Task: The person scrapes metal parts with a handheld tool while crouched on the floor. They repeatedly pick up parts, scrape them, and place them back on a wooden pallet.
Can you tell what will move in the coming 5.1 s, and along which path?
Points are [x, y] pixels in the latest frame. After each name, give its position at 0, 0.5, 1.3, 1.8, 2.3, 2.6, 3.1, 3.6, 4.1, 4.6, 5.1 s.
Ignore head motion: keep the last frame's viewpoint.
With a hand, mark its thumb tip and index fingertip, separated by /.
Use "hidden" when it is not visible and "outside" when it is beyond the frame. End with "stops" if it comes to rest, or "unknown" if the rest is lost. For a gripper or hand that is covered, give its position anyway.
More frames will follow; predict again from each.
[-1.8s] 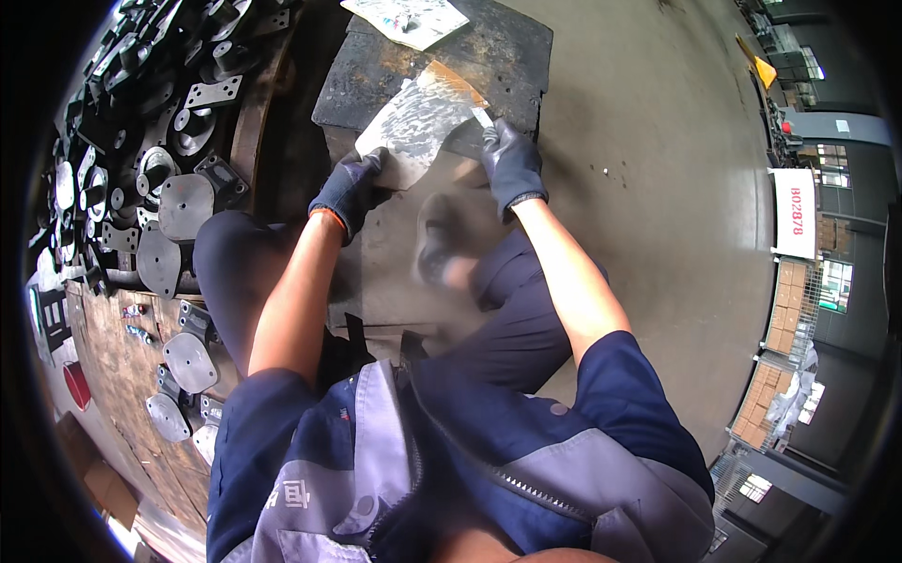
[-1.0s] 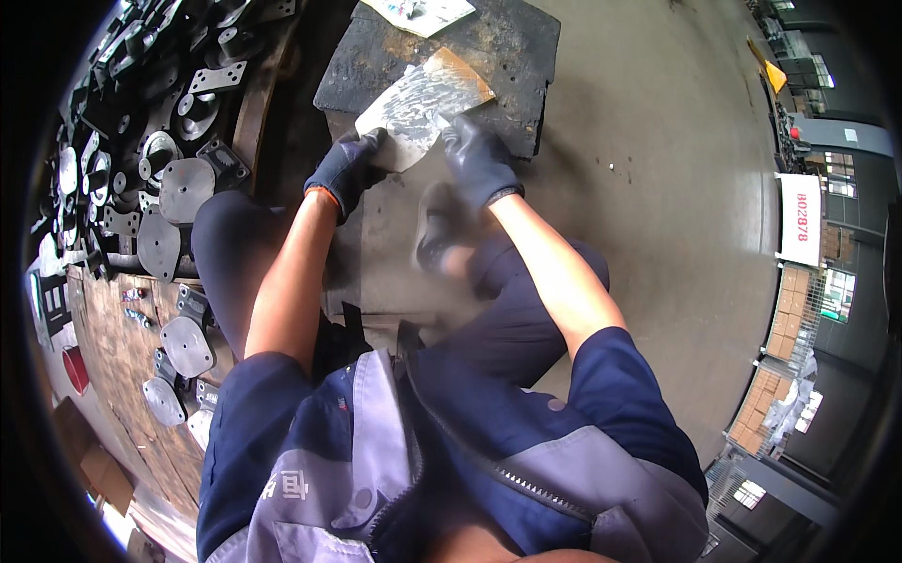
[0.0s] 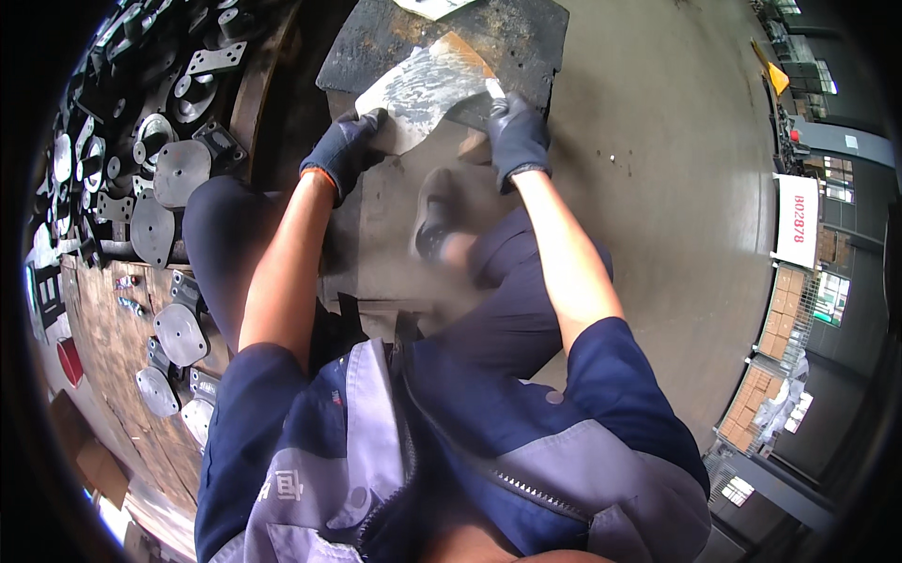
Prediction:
small handheld scraper: [496, 91] [488, 98] [428, 131] [449, 109] [470, 99] [462, 107] [485, 87] [439, 104] [457, 92] [454, 109] [411, 134]
right hand: [490, 105]/[492, 109] [489, 110]/[496, 114] [445, 126]/[450, 131] [451, 123]/[455, 121] [464, 119]/[464, 119] [461, 119]/[465, 115] [479, 105]/[481, 101] [453, 112]/[454, 110] [461, 102]/[464, 98] [452, 114]/[450, 108] [424, 138]/[436, 140]

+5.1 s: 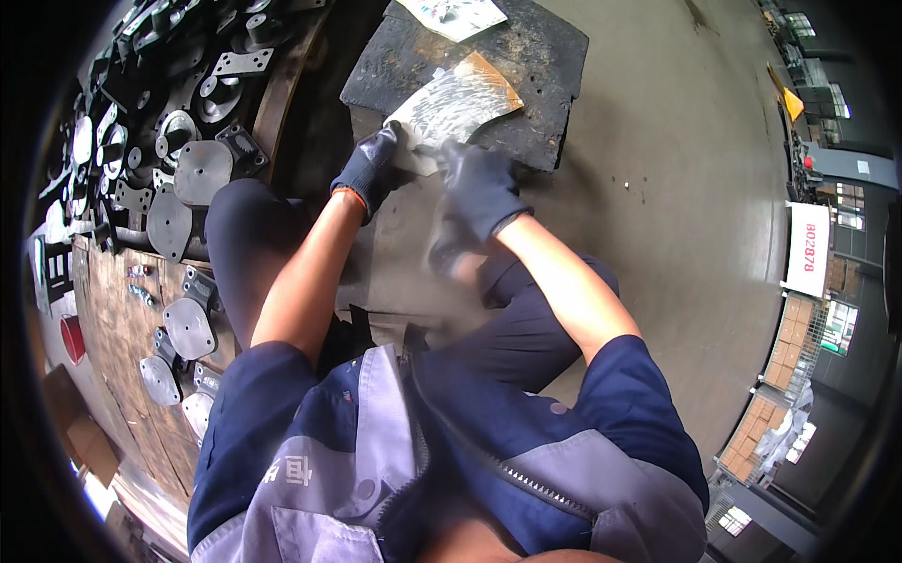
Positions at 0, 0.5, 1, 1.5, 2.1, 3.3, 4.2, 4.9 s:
flat metal plate with a rusty end: [451, 108] [501, 128] [519, 132] [493, 152] [448, 112] stops
small handheld scraper: [430, 152] [572, 124] [569, 160] [562, 162] [510, 128] [504, 137] [506, 129] [489, 118]
left hand: [418, 126]/[420, 140] [510, 194]/[514, 193] [509, 210]/[520, 203] [416, 160]/[434, 141] [409, 148]/[423, 151] [406, 149]/[416, 158] stops
right hand: [443, 157]/[454, 160] [567, 146]/[559, 143] [565, 177]/[556, 174] [573, 187]/[559, 181] [523, 144]/[519, 143] [496, 145]/[497, 143] [502, 135]/[505, 137] [500, 126]/[505, 129]

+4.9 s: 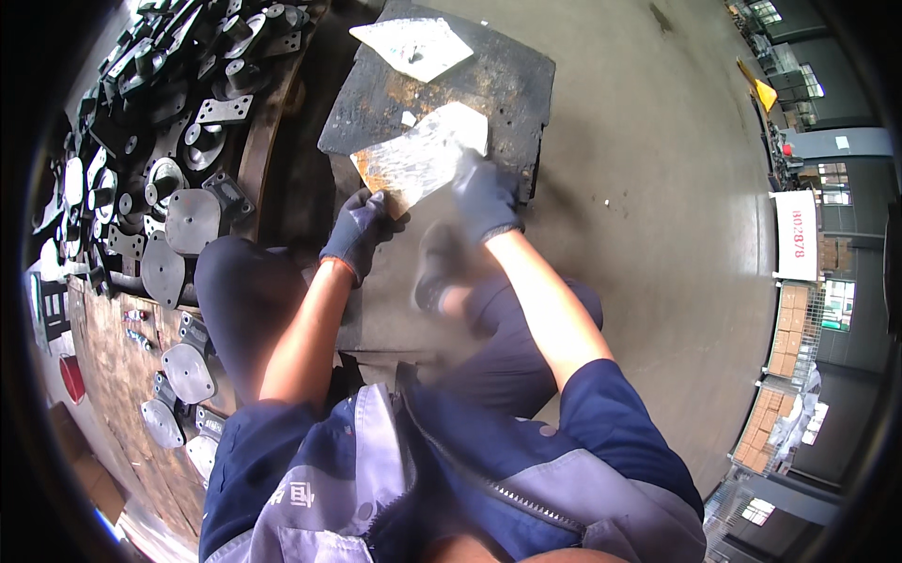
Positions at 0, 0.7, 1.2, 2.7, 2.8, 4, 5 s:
flat metal plate with a rusty end: [420, 155] [419, 157] [420, 157] [421, 154] [420, 154] [418, 158] [388, 193]
small handheld scraper: [461, 155] [445, 173] [468, 173] [427, 188] [420, 192] [426, 187] [566, 197]
left hand: [384, 194]/[395, 200] [382, 189]/[394, 201] [385, 190]/[397, 200] [395, 199]/[407, 206] [396, 199]/[408, 206] [407, 200]/[416, 198] [419, 214]/[421, 207]
right hand: [472, 163]/[477, 165] [461, 178]/[466, 178] [467, 173]/[464, 176] [439, 201]/[441, 200] [433, 206]/[436, 206] [430, 191]/[434, 192] [574, 227]/[553, 220]

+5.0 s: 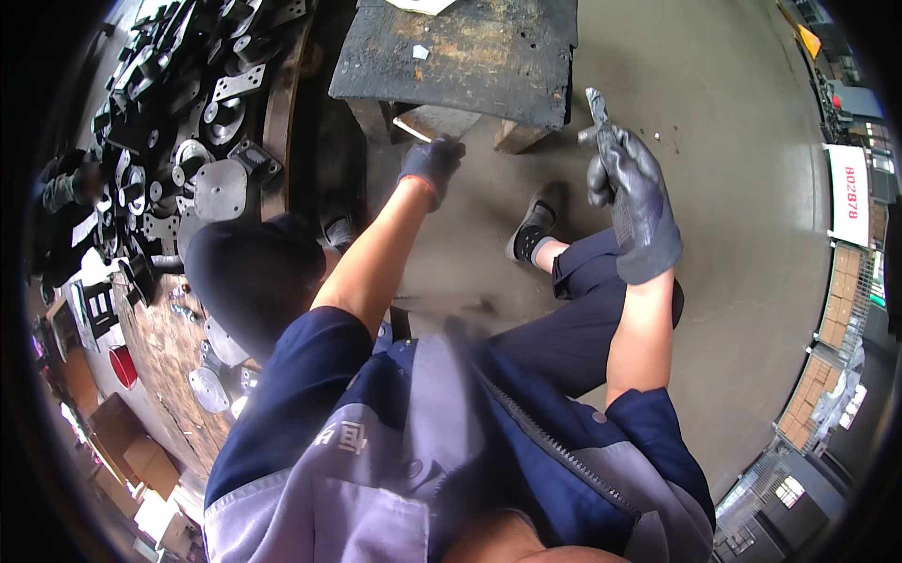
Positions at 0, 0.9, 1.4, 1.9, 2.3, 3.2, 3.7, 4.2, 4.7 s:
flat metal plate with a rusty end: [414, 131] [410, 120] stops
small handheld scraper: [599, 113] [584, 130] [576, 76] [569, 81] [568, 83] [566, 93] [572, 94] [566, 102] [562, 124]
left hand: [454, 151]/[456, 144] [423, 133]/[411, 132] [325, 127]/[333, 116] [284, 77]/[289, 58] [312, 83]/[314, 47] [313, 67]/[324, 44] [309, 88]/[308, 55] [304, 46]/[329, 36] [304, 43]/[332, 35]
right hand: [612, 145]/[588, 140] [586, 149]/[573, 140] [595, 106]/[592, 84] [594, 106]/[574, 83] [592, 113]/[593, 110] [555, 99]/[576, 117] [572, 106]/[584, 123] [583, 122]/[578, 111] [576, 149]/[573, 142]

